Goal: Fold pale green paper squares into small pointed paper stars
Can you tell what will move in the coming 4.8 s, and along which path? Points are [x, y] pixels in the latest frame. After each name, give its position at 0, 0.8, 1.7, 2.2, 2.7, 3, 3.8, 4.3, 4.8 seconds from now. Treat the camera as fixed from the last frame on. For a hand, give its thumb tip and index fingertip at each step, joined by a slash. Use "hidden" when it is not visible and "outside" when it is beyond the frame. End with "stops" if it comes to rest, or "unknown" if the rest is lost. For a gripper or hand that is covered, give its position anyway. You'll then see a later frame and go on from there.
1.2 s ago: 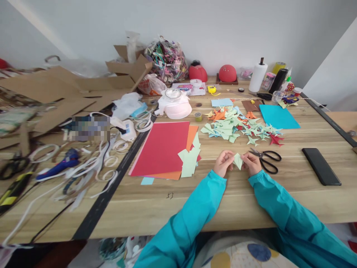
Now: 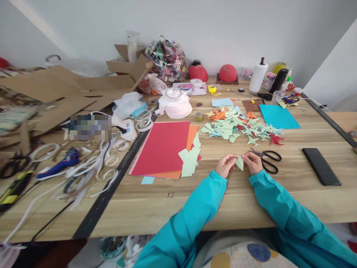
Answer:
right hand: [241, 155]/[243, 160] [240, 156]/[241, 161] [239, 159]/[240, 161] [240, 161]/[240, 158] [237, 163]/[236, 162] [239, 161]/[237, 160] [239, 160]/[237, 158] [236, 157]/[237, 159] [235, 164]/[235, 159]

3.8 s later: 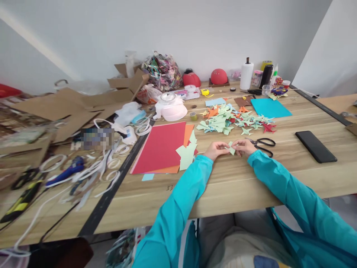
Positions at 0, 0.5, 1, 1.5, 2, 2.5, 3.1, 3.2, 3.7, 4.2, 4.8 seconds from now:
left hand: [230, 152]/[229, 148] [228, 148]/[226, 147] [227, 147]/[225, 148] [228, 150]/[227, 147] [227, 151]/[228, 146] [225, 146]/[227, 144] [228, 149]/[227, 147] [229, 150]/[227, 148] [226, 148]/[229, 146] [227, 149]/[230, 148] [229, 149]/[229, 152]

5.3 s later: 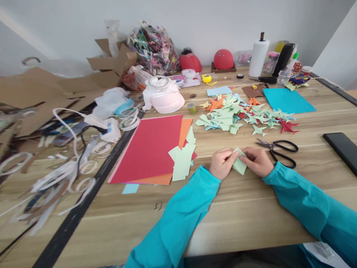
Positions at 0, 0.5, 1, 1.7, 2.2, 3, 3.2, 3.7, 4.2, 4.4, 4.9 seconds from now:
left hand: [239, 153]/[237, 163] [240, 155]/[244, 154] [232, 147]/[237, 148] [236, 148]/[241, 153] [238, 150]/[241, 156] [239, 153]/[238, 161] [239, 153]/[238, 161] [241, 156]/[237, 162] [241, 156]/[241, 158] [241, 157]/[243, 155] [244, 157]/[245, 157]

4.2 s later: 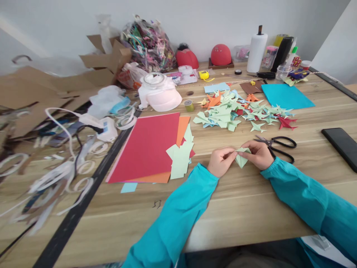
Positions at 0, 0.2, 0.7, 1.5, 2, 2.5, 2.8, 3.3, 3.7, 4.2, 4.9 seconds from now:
pale green folded paper: [242, 158] [241, 158] [242, 161] [245, 160] [243, 162] [238, 158] [240, 161] [239, 157] [242, 158] [240, 163] [240, 150]
left hand: [239, 153]/[239, 155] [239, 154]/[241, 151] [242, 154]/[243, 154] [251, 154]/[250, 153] [251, 152]/[246, 157] [235, 142]/[242, 149] [244, 150]/[244, 153] [237, 145]/[239, 146] [243, 150]/[241, 150] [243, 149]/[240, 155] [238, 145]/[236, 144]
right hand: [238, 157]/[240, 152] [237, 157]/[238, 153] [236, 159]/[237, 158] [239, 155]/[241, 159] [237, 157]/[241, 161] [234, 156]/[239, 158] [235, 156]/[239, 159] [235, 154]/[239, 157] [236, 154]/[241, 157] [234, 158]/[240, 161] [242, 148]/[242, 154]

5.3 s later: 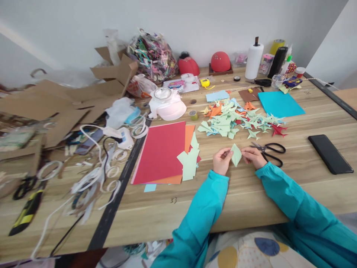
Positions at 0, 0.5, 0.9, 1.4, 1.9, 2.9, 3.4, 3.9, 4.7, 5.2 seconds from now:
pale green folded paper: [236, 155] [236, 155] [237, 157] [236, 157] [239, 159] [245, 166] [244, 166] [243, 165] [239, 163] [238, 162]
left hand: [234, 151]/[232, 149] [235, 152]/[233, 150] [237, 154]/[235, 151] [239, 155]/[236, 151] [239, 156]/[237, 152] [237, 160]/[236, 159] [236, 159]/[237, 157] [235, 156]/[235, 156] [236, 152]/[235, 160] [231, 148]/[235, 156]
right hand: [241, 153]/[239, 157] [240, 154]/[239, 158] [238, 155]/[239, 158] [240, 154]/[240, 159] [238, 156]/[239, 159] [240, 163]/[245, 164] [241, 163]/[246, 163] [240, 163]/[245, 163] [238, 160]/[243, 163] [238, 161]/[243, 163]

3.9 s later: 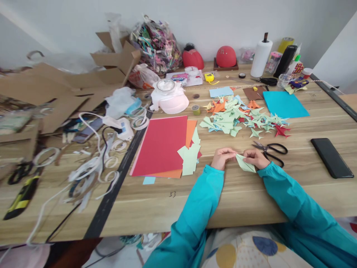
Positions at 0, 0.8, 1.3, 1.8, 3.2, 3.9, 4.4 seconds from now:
pale green folded paper: [245, 164] [241, 162] [240, 161] [240, 162] [240, 151] [239, 153] [238, 157]
left hand: [237, 154]/[237, 154] [238, 150]/[236, 158] [234, 146]/[237, 154] [243, 154]/[240, 155] [238, 151]/[237, 145] [239, 152]/[234, 143] [239, 152]/[236, 149]
right hand: [242, 161]/[247, 162] [240, 158]/[245, 161] [240, 159]/[244, 162] [239, 159]/[243, 162] [241, 154]/[241, 146] [242, 153]/[243, 147] [240, 155]/[242, 156]

